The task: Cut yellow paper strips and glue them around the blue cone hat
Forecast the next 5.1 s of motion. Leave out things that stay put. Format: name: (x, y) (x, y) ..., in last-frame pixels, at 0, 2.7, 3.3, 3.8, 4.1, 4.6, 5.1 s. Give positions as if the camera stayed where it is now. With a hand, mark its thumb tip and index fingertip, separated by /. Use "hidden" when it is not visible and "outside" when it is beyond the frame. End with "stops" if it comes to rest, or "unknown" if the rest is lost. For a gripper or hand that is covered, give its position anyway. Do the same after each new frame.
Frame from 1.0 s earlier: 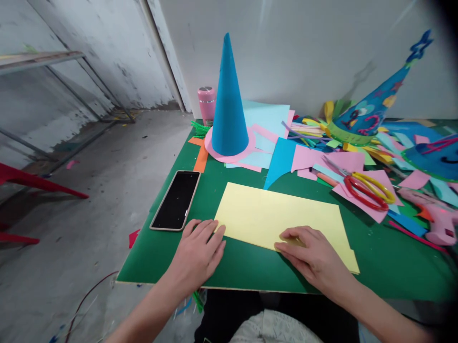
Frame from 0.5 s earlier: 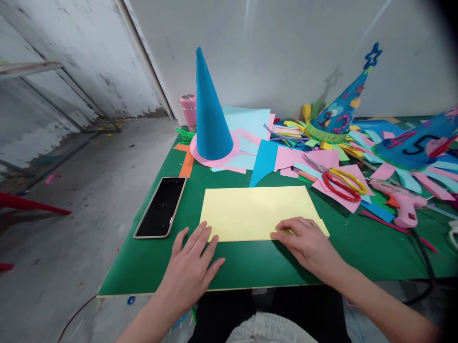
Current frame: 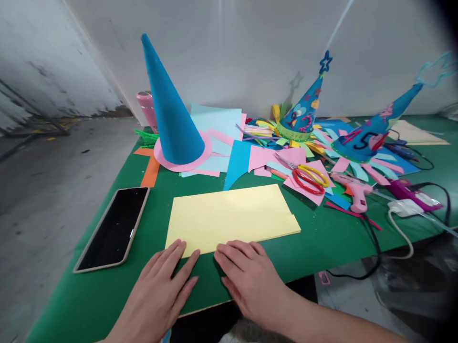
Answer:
narrow yellow paper strip: (235, 237) (235, 237) (235, 237) (237, 239) (228, 200) (227, 174) (227, 174)
right hand: (223, 280)/(212, 257) (296, 233)/(286, 214) (244, 295)/(235, 261) (269, 237)/(262, 221) (262, 206)/(260, 190) (256, 203)/(248, 192) (266, 236)/(260, 216)

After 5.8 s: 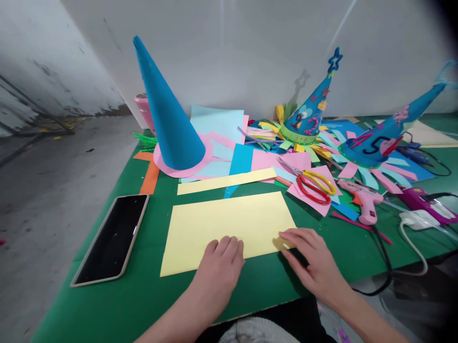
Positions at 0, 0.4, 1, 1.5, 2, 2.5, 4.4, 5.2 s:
large yellow paper sheet: (229, 229) (227, 227) (224, 224) (219, 219) (224, 225) (226, 230) hidden (241, 174)
left hand: (239, 260)/(243, 248) (245, 257)/(239, 254) (238, 252)/(236, 255) (231, 240)/(233, 247) (212, 243)/(206, 251) (115, 264)/(139, 264) unknown
right hand: (290, 252)/(281, 237) (264, 247)/(258, 244) (260, 249)/(257, 244) (255, 237)/(249, 234) (263, 235)/(255, 232) (272, 239)/(261, 238) (302, 214)/(293, 202) (260, 182)/(245, 179)

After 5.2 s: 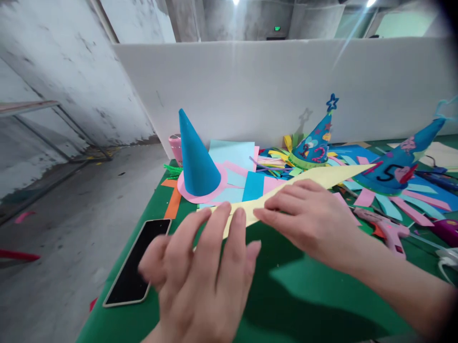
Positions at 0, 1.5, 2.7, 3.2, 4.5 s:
large yellow paper sheet: (256, 207) (254, 241) (260, 253) (245, 254) (251, 240)
left hand: (248, 247)/(250, 226) (243, 260)/(242, 247) (199, 263)/(212, 270) (204, 262)/(219, 263) (243, 244)/(241, 244)
right hand: (273, 215)/(260, 213) (270, 240)/(261, 242) (321, 225)/(314, 223) (286, 243)/(276, 232) (279, 241)/(270, 236)

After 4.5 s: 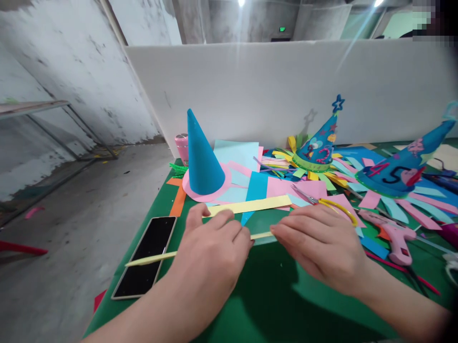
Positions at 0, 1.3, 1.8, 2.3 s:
large yellow paper sheet: (256, 237) (240, 235) (252, 229) (253, 235)
left hand: (249, 239)/(247, 239) (279, 198)/(251, 207) (292, 312)/(284, 261) (286, 303)/(277, 263)
right hand: (284, 238)/(276, 233) (302, 243)/(309, 261) (275, 249)/(267, 239) (336, 210)/(333, 205)

